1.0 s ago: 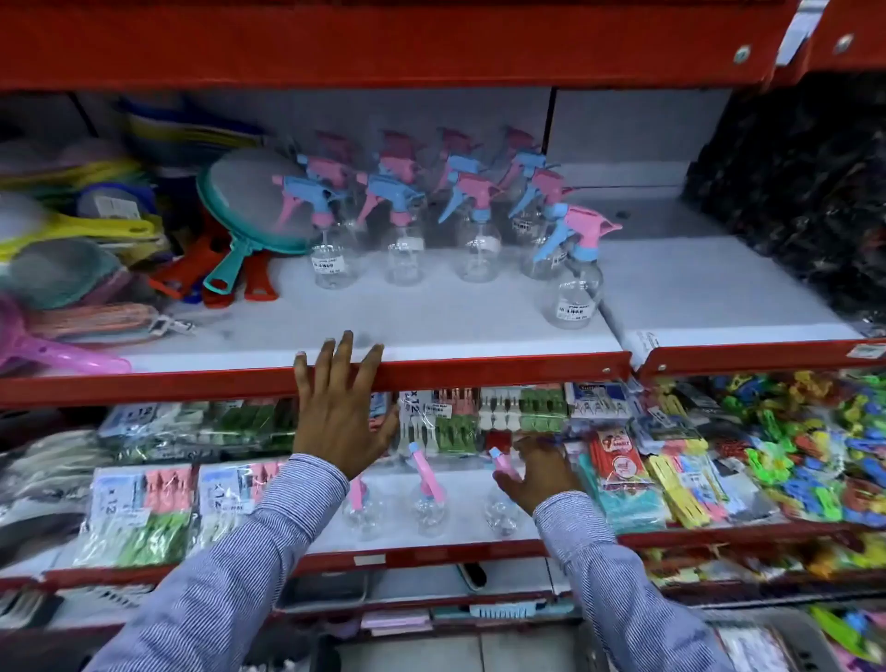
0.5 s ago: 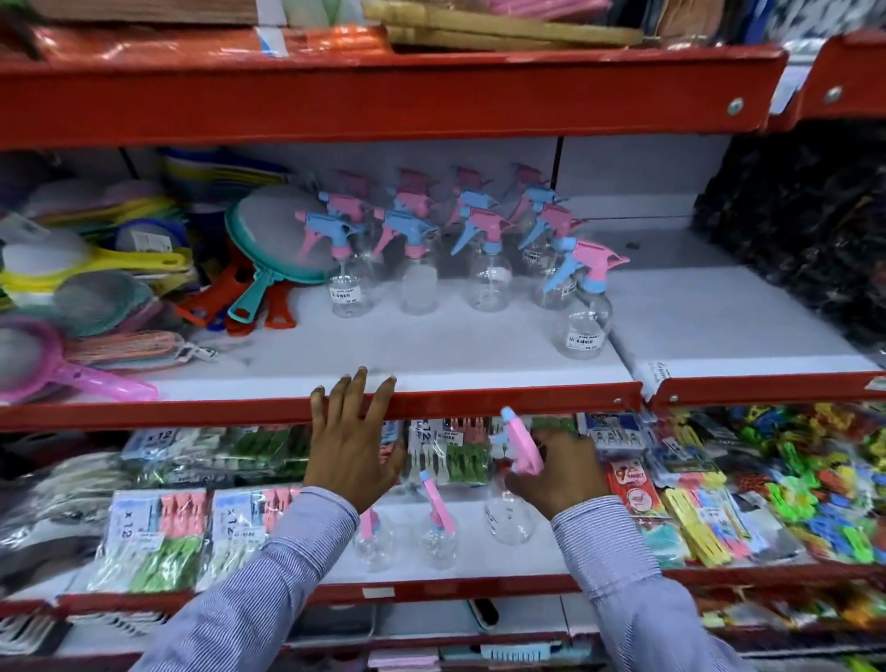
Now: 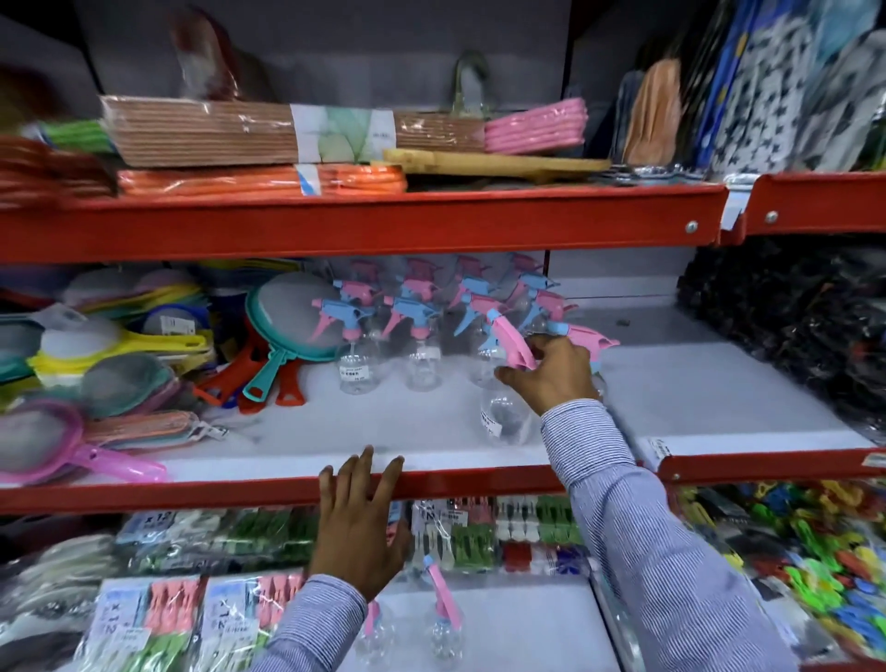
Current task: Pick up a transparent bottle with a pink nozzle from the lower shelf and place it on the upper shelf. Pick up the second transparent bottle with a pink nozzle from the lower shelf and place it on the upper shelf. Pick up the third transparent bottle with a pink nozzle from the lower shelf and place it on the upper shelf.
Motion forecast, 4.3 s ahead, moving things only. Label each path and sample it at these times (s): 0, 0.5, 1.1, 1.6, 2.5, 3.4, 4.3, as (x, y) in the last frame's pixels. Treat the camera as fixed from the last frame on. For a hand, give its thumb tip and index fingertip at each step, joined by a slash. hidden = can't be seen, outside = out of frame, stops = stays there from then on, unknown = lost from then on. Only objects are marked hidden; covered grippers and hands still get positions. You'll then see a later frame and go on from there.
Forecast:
clear spray bottle with pink nozzle: (444, 618) (444, 618) (444, 618) (423, 575) (395, 392) (349, 383) (349, 383)
clear spray bottle with pink nozzle: (372, 633) (372, 633) (372, 633) (372, 633) (372, 633) (372, 633) (313, 441)
left hand: (403, 535)/(395, 468) (404, 533)/(397, 466) (335, 523)/(317, 462) (329, 528)/(319, 461) (327, 531)/(320, 464) (273, 523)/(261, 466) (269, 532)/(261, 476)
right hand: (498, 374)/(510, 359) (498, 374)/(535, 325) (452, 567)/(465, 548) (423, 584)/(431, 563) (401, 379)/(427, 353) (354, 597)/(386, 573) (302, 432)/(324, 407)

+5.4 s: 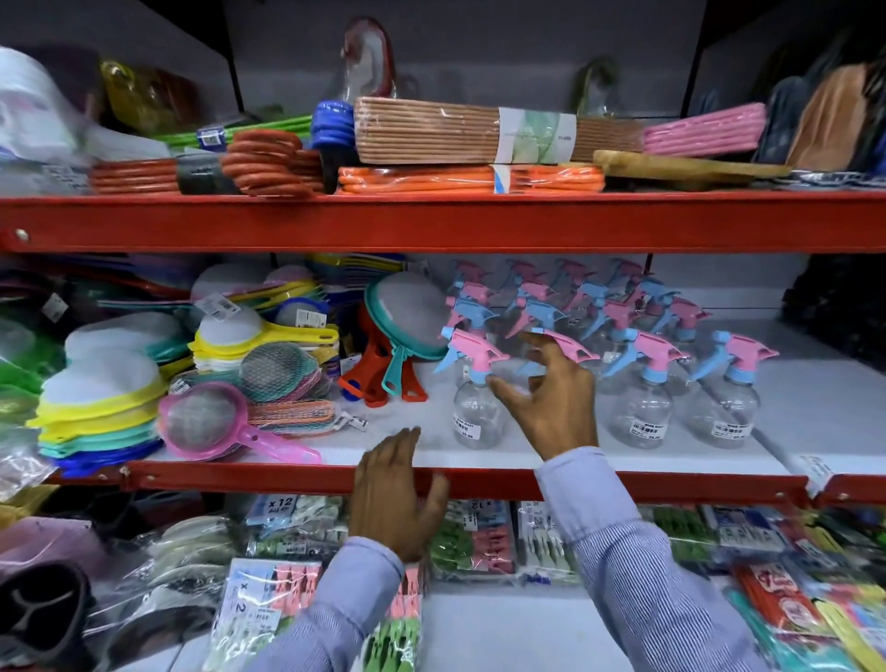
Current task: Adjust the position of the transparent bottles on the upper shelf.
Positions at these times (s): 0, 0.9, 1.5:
clear spray bottle with pink nozzle: (562, 363) (562, 363) (590, 389)
left hand: (438, 475)/(416, 433) (489, 434)/(465, 397) (549, 424)/(539, 400)
right hand: (489, 377)/(519, 342) (501, 429)/(511, 408) (577, 431)/(585, 405)

